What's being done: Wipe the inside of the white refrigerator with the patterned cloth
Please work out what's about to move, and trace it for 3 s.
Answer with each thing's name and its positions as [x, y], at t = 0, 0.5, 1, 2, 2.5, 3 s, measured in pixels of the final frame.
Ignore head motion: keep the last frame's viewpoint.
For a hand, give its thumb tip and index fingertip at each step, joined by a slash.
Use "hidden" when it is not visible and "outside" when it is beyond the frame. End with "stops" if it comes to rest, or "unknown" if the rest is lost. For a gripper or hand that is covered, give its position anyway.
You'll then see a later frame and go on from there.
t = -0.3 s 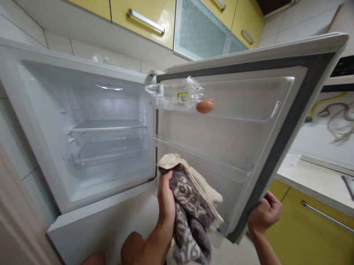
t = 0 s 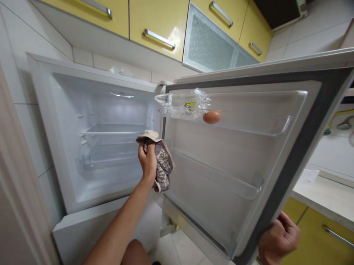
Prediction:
patterned brown and cream cloth: [159, 160] [173, 137] [181, 151] [210, 161] [177, 140] [225, 158]
left hand: [153, 143]/[151, 141] [162, 120]/[158, 117] [190, 143]/[187, 139] [220, 158]/[216, 157] [169, 127]/[167, 125] [226, 138]/[219, 135]

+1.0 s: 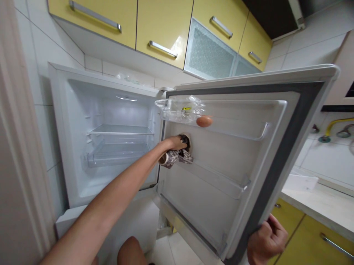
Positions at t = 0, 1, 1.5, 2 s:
patterned brown and cream cloth: [178, 152] [205, 162] [175, 142] [218, 160]
left hand: [187, 145]/[184, 141] [213, 160]/[210, 159] [168, 129]/[166, 127] [219, 141]/[213, 139]

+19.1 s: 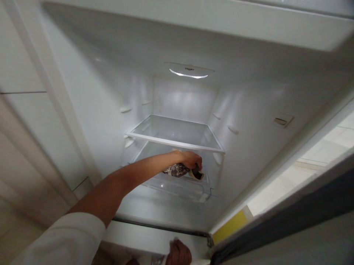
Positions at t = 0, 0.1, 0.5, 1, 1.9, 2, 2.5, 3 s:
patterned brown and cream cloth: [183, 171] [181, 172] [162, 172] [150, 167] [185, 177] [184, 178] [153, 170] [146, 159]
left hand: [192, 166]/[200, 172] [190, 169]/[197, 175] [173, 166]/[181, 173] [155, 155]/[160, 156] [195, 172]/[203, 176] [194, 173]/[202, 178] [163, 162]/[169, 168] [150, 146]/[152, 145]

